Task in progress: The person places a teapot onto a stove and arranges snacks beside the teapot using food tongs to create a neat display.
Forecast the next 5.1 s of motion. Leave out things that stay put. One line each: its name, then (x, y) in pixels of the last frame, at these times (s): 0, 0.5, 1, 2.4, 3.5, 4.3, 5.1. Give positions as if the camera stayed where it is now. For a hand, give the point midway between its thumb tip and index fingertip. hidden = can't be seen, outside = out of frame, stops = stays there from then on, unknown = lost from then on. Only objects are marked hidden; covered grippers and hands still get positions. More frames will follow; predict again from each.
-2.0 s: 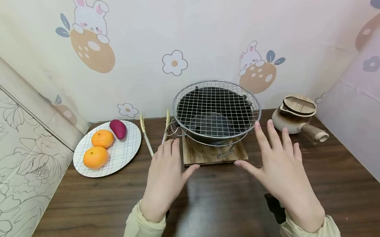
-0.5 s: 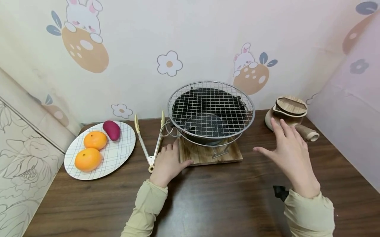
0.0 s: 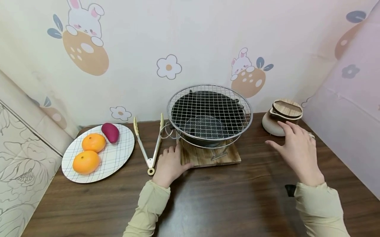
ceramic teapot with wooden lid: (283, 118) (283, 118) (283, 118) (281, 118) (280, 115) (281, 91) (258, 77)
right hand: (281, 132) (291, 134) (300, 133) (303, 134) (302, 129) (308, 107) (286, 89)

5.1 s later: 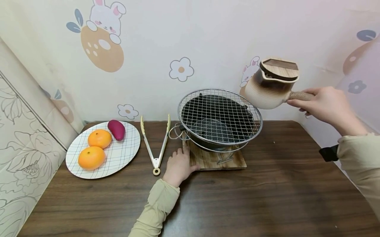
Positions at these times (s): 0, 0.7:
ceramic teapot with wooden lid: (272, 84) (240, 87)
right hand: (297, 98) (270, 100)

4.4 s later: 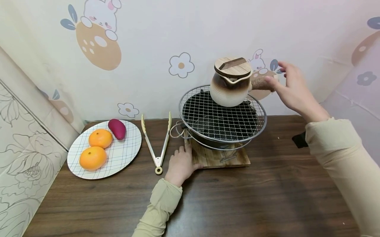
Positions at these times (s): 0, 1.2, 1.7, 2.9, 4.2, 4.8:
left hand: (202, 156) (202, 156) (202, 156) (203, 155) (167, 139) (161, 143)
right hand: (282, 66) (277, 126) (257, 141) (241, 151) stops

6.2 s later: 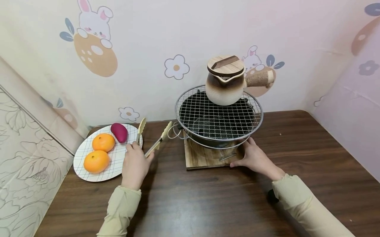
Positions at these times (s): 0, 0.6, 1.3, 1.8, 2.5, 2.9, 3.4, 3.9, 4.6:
metal tongs with yellow tips: (147, 144) (122, 145) (110, 141) (114, 138) (116, 139) (115, 133) (120, 121) (142, 111) (164, 110)
purple sweet potato: (119, 133) (119, 133) (119, 133) (119, 133) (129, 130) (130, 117) (138, 99) (160, 88) (179, 92)
left hand: (149, 150) (122, 152) (112, 150) (114, 144) (115, 148) (114, 136) (121, 122) (140, 112) (160, 113)

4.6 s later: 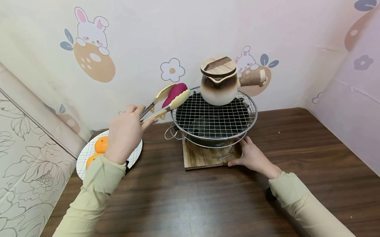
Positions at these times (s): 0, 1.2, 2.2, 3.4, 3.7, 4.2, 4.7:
metal tongs with yellow tips: (153, 111) (160, 114) (136, 122) (100, 158) (95, 166) (83, 176) (81, 184)
purple sweet potato: (175, 94) (181, 98) stops
left hand: (156, 115) (164, 117) (137, 125) (100, 163) (91, 171) (81, 180) (80, 189)

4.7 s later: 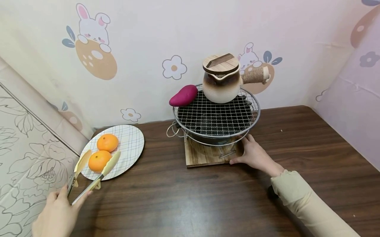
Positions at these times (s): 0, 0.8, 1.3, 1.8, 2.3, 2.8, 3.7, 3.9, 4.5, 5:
metal tongs with yellow tips: (84, 181) (87, 186) (85, 185) (84, 181) (91, 172) (108, 158) (138, 137) (146, 134) (165, 130) (172, 126)
orange: (100, 161) (100, 161) (100, 161) (98, 157) (105, 145) (124, 130) (160, 108) (170, 106) (194, 105) (201, 105)
left hand: (82, 186) (87, 191) (85, 191) (83, 188) (88, 179) (107, 165) (138, 144) (146, 141) (166, 133) (173, 130)

